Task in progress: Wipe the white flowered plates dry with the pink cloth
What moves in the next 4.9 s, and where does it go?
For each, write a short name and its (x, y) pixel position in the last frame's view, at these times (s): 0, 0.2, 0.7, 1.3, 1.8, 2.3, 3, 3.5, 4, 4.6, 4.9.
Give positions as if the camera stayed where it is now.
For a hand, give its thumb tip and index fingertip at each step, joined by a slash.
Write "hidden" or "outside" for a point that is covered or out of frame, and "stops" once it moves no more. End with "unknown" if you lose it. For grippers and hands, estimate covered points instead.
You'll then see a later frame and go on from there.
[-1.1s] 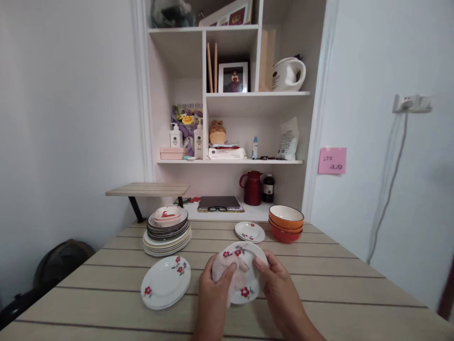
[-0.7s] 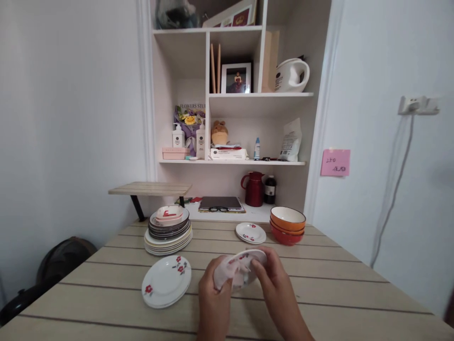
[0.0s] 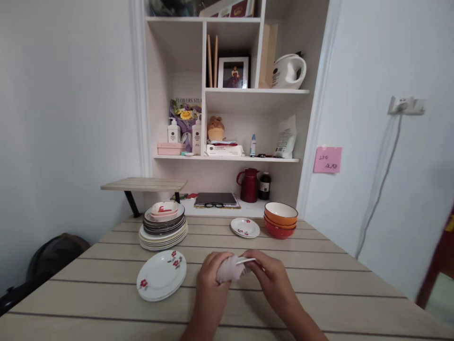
pink cloth: (229, 271) (228, 267) (223, 264) (231, 278) (227, 270) (222, 263) (222, 270) (226, 271) (226, 266) (230, 276) (230, 276)
left hand: (225, 277)/(233, 260) (226, 271)/(226, 255) (224, 261)/(223, 254) (223, 275)/(235, 264) (226, 273)/(231, 261) (229, 261)/(224, 253) (221, 268)/(226, 258) (224, 273)/(230, 261) (233, 264)/(227, 255) (224, 274)/(232, 265) (224, 276)/(232, 264)
right hand: (246, 262)/(242, 266) (247, 258)/(244, 264) (245, 256)/(243, 246) (250, 263)/(238, 255) (246, 261)/(241, 266) (248, 256)/(241, 255) (253, 258)/(255, 237) (249, 263)/(242, 266) (250, 258)/(245, 258) (257, 261)/(246, 246) (250, 266)/(238, 262)

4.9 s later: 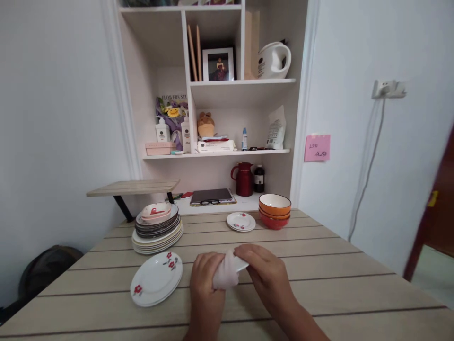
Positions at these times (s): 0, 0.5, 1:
pink cloth: (225, 272) (217, 261) (226, 272)
left hand: (219, 273)/(226, 260) (224, 257)/(219, 248) (218, 275)/(228, 262)
right hand: (244, 259)/(231, 257) (243, 250)/(236, 246) (247, 258)/(233, 254)

